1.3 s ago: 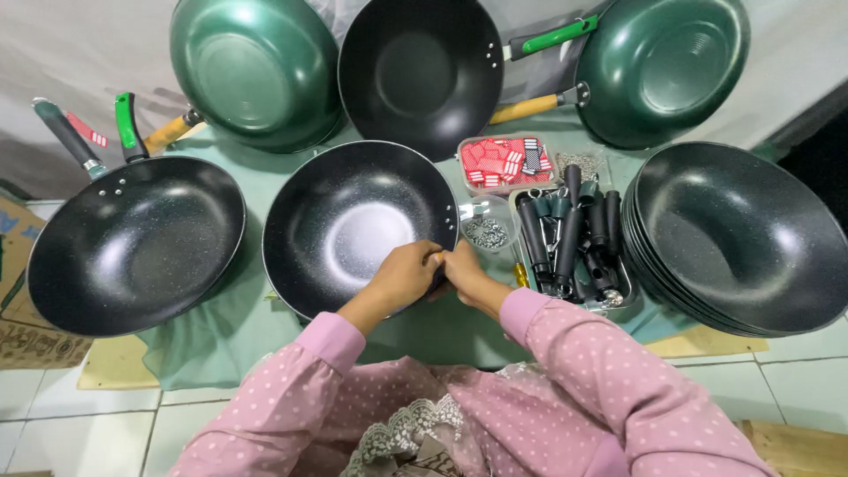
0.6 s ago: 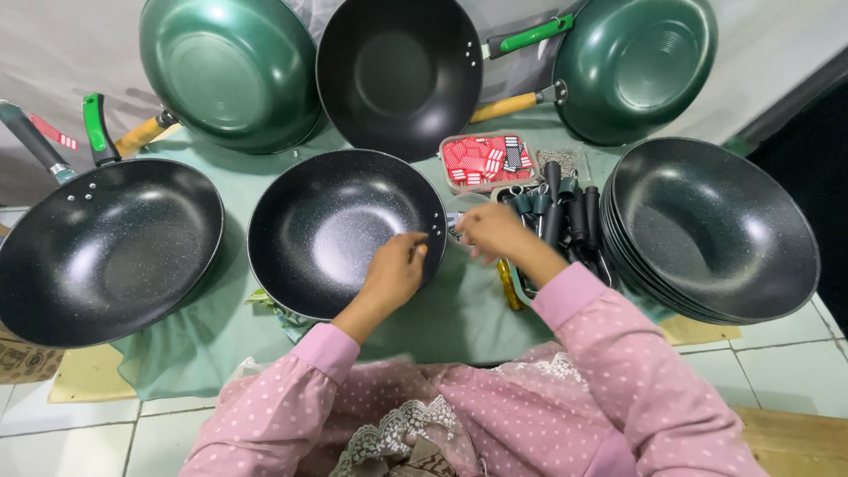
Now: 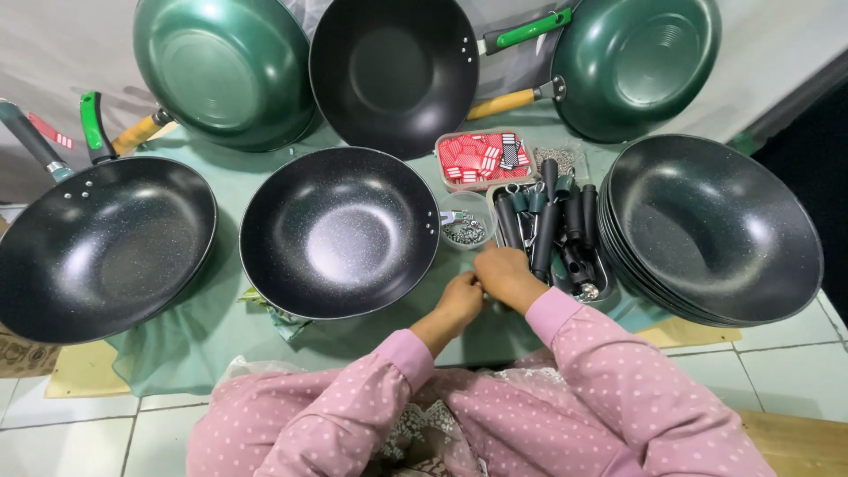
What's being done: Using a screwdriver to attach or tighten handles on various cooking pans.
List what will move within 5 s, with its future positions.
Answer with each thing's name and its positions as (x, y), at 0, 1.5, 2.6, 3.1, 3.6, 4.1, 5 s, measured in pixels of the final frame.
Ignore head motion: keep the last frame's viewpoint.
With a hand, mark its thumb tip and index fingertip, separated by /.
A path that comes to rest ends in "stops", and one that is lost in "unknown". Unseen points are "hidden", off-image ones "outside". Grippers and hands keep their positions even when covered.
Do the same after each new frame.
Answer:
black speckled wok with metal handle bracket: (339, 233) (339, 233) (339, 233) (327, 246) stops
yellow-handled screwdriver: hidden (450, 333) (375, 242) stops
left hand: (485, 283)/(490, 286) (450, 320)/(444, 316) (359, 258)/(360, 252) (360, 259)/(357, 249) (362, 258)/(361, 244) (356, 258)/(358, 242) (358, 255)/(351, 235)
right hand: (482, 281)/(491, 268) (451, 300)/(458, 300) (478, 219)/(477, 216) (444, 223)/(440, 222) (435, 230)/(433, 234) stops

